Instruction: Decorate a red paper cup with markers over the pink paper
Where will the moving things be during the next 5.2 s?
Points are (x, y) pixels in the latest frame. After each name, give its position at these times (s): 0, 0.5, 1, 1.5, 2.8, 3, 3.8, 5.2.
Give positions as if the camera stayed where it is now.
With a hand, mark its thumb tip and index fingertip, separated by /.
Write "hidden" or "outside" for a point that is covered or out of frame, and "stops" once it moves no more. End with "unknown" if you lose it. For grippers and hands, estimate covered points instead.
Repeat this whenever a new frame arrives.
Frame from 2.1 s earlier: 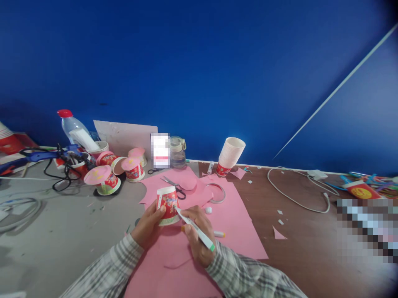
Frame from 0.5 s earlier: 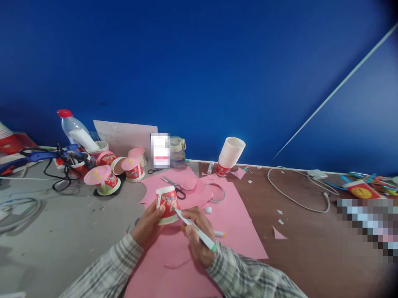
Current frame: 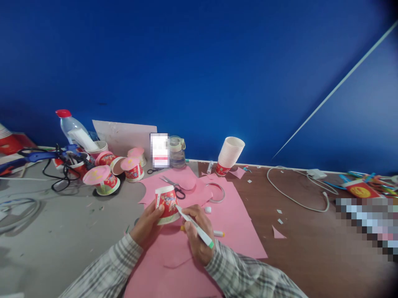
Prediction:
white marker with green end: (195, 227) (195, 229) (197, 229) (198, 218) (194, 219) (196, 218) hidden (200, 221)
right hand: (187, 222)/(182, 213) (187, 224)/(180, 216) (190, 224)/(183, 212) (189, 215)/(188, 201) (184, 220)/(182, 205) (185, 218)/(184, 204) unknown

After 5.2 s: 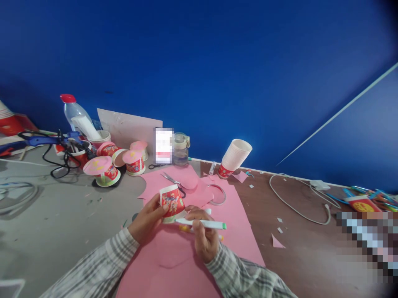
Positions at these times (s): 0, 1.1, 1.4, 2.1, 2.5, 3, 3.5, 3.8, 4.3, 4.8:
white marker with green end: (202, 223) (203, 220) (202, 219) (206, 215) (204, 217) (205, 216) (205, 214) stops
right hand: (198, 221)/(185, 221) (200, 215)/(188, 217) (197, 213)/(188, 215) (200, 210)/(190, 212) (200, 210)/(190, 213) (203, 210)/(190, 214) (202, 208)/(191, 215) (203, 208)/(192, 213) stops

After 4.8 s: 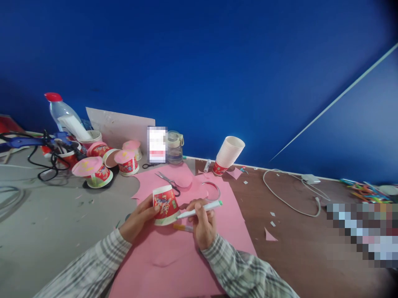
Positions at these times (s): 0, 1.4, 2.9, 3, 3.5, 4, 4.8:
white marker with green end: (200, 209) (200, 208) (184, 226) (183, 227) (190, 227) (191, 224) (194, 218)
right hand: (198, 203)/(188, 211) (199, 201)/(189, 211) (180, 219)/(173, 209) (179, 219)/(171, 211) (181, 220)/(178, 212) unknown

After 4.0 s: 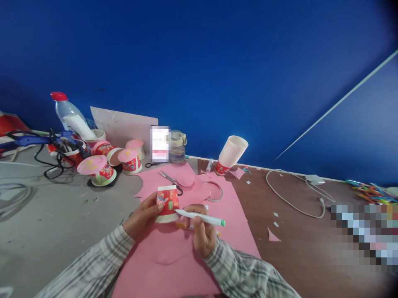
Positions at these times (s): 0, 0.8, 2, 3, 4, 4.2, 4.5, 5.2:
white marker with green end: (194, 223) (197, 217) (198, 215) (196, 216) (202, 212) (201, 214) stops

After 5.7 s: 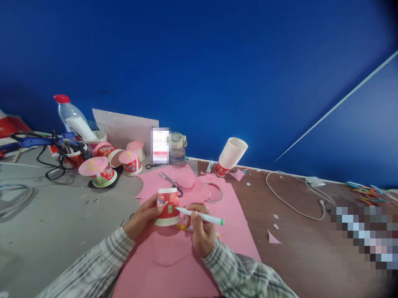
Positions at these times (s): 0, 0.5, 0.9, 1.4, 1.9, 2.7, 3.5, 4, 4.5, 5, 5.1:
right hand: (194, 212)/(186, 211) (194, 211)/(186, 211) (195, 213)/(184, 217) (193, 216)/(185, 214) (191, 217)/(183, 218) (192, 219)/(183, 217) (193, 217)/(184, 221) (197, 215)/(186, 215) (196, 216)/(185, 218) stops

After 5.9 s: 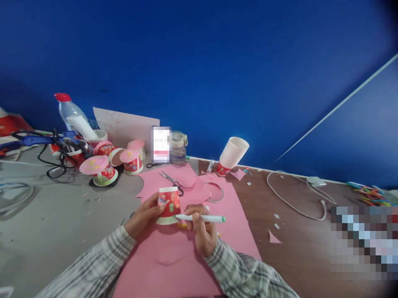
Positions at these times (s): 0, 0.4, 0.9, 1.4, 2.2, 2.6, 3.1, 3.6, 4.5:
white marker with green end: (201, 218) (200, 217) (202, 218) (205, 212) (192, 223) (200, 225) (197, 223) (199, 221) (205, 214)
right hand: (195, 212)/(186, 214) (194, 212)/(185, 214) (197, 212)/(188, 218) (201, 208)/(192, 200) (182, 216)/(179, 208) (189, 220)/(183, 209) (189, 216)/(181, 214) (192, 217)/(182, 215) (201, 210)/(191, 200)

